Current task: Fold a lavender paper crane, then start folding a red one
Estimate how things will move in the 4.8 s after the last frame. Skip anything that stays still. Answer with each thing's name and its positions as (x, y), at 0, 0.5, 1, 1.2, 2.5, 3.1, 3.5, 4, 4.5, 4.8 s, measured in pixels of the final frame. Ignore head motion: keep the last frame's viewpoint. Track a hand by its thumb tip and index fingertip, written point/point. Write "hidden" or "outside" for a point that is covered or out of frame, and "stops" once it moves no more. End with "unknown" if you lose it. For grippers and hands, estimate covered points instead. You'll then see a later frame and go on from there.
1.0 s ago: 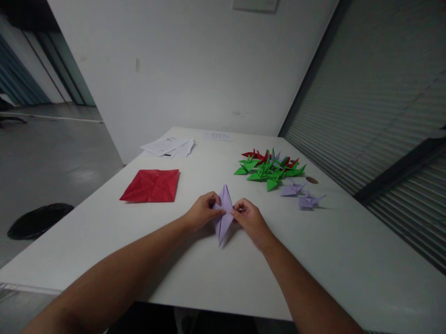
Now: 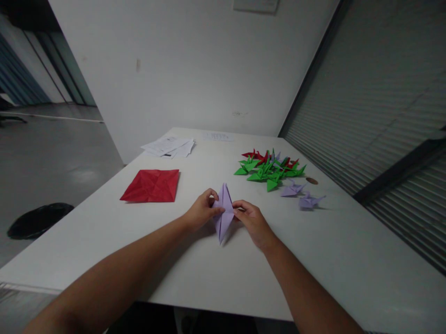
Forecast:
left hand: (227, 209)/(217, 201) (225, 207)/(216, 201) (223, 207)/(220, 205) (223, 207)/(220, 205) (227, 207)/(227, 210) (229, 212)/(222, 207) (227, 207)/(216, 202) (226, 206)/(218, 201) (223, 202)/(219, 203) (228, 213)/(221, 195)
right hand: (232, 211)/(230, 208) (232, 209)/(234, 206) (234, 209)/(233, 205) (234, 209)/(233, 204) (229, 215)/(234, 206) (231, 210)/(238, 198) stops

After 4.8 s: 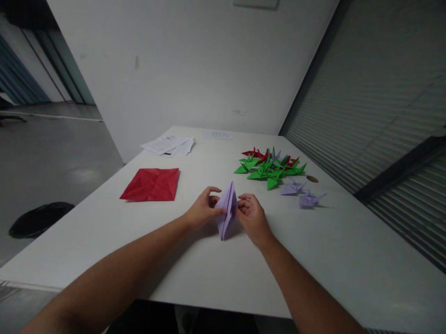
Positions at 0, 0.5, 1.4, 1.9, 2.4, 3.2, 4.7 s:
lavender folded origami paper: (226, 210) (222, 208) (222, 209) (225, 223) (227, 215) (230, 204) (226, 210)
left hand: (228, 211)/(220, 194) (226, 208)/(217, 192) (227, 209)/(219, 195) (229, 223)/(228, 205) (227, 220)/(225, 202) (223, 207)/(217, 196) (228, 213)/(228, 207)
right hand: (232, 207)/(239, 199) (235, 207)/(236, 204) (230, 210)/(235, 214) (231, 210)/(234, 205) (233, 206)/(237, 207) (240, 201)/(244, 201) (231, 208)/(237, 207)

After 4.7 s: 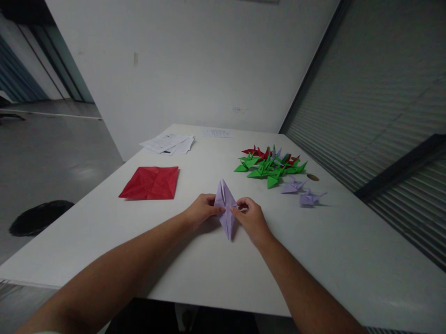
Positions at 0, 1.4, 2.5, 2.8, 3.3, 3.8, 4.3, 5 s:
left hand: (228, 211)/(227, 205) (227, 205)/(225, 198) (226, 202)/(217, 196) (226, 207)/(225, 204) (223, 197)/(225, 200) (228, 207)/(222, 196) (226, 202)/(219, 199) (224, 205)/(213, 181)
right hand: (231, 207)/(237, 206) (237, 201)/(236, 202) (231, 205)/(235, 210) (232, 207)/(237, 212) (227, 212)/(224, 206) (232, 207)/(236, 197) (232, 205)/(236, 198) (226, 210)/(229, 202)

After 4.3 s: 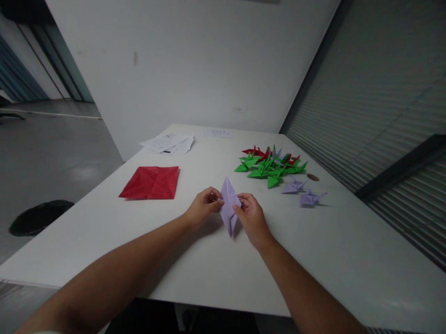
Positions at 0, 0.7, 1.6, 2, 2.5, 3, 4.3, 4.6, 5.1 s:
lavender folded origami paper: (229, 206) (227, 201) (223, 200) (223, 201) (223, 198) (225, 205) (222, 198) (223, 199) (222, 204)
left hand: (227, 202)/(220, 199) (224, 205)/(213, 181) (227, 205)/(217, 197) (227, 205)/(222, 202) (222, 198)/(224, 196) (227, 205)/(225, 201) (223, 199)/(221, 193) stops
right hand: (232, 205)/(237, 198) (226, 210)/(229, 202) (228, 211)/(222, 202) (225, 215)/(220, 202) (225, 215)/(219, 204) (230, 209)/(232, 202) (232, 205)/(235, 199) (228, 207)/(229, 211) (223, 212)/(227, 216)

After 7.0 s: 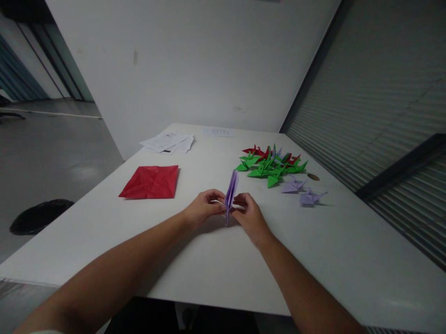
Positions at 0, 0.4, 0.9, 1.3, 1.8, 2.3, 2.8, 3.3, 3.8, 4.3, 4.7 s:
lavender folded origami paper: (230, 197) (229, 199) (227, 199) (230, 202) (229, 202) (226, 201) (222, 208) (224, 205) (222, 205) (222, 205) (229, 211)
left hand: (227, 209)/(225, 200) (231, 212)/(224, 204) (229, 212)/(222, 201) (229, 208)/(223, 203) (226, 206)/(217, 195) (227, 207)/(221, 198) (225, 210)/(216, 205) (227, 207)/(222, 198) (225, 204)/(219, 194) (226, 205)/(221, 197) (228, 211)/(223, 203)
right hand: (229, 208)/(236, 200) (230, 210)/(228, 205) (233, 204)/(231, 206) (229, 206)/(234, 209) (232, 202)/(233, 205) (229, 209)/(229, 208) (235, 212)/(229, 213) (229, 208)/(229, 203) (233, 206)/(231, 200) (232, 206)/(232, 204) (226, 212)/(229, 205)

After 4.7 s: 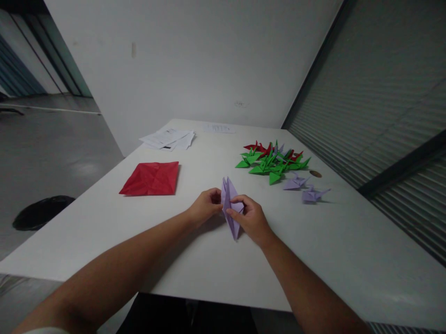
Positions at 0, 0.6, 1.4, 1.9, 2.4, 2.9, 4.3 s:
lavender folded origami paper: (231, 208) (233, 208) (234, 206) (232, 205) (226, 209) (222, 194) (232, 210)
right hand: (228, 209)/(231, 202) (231, 209)/(234, 201) (232, 207)/(241, 189) (231, 205)/(235, 198) (229, 211)/(230, 208) (228, 209)/(231, 206) (234, 206)/(232, 202)

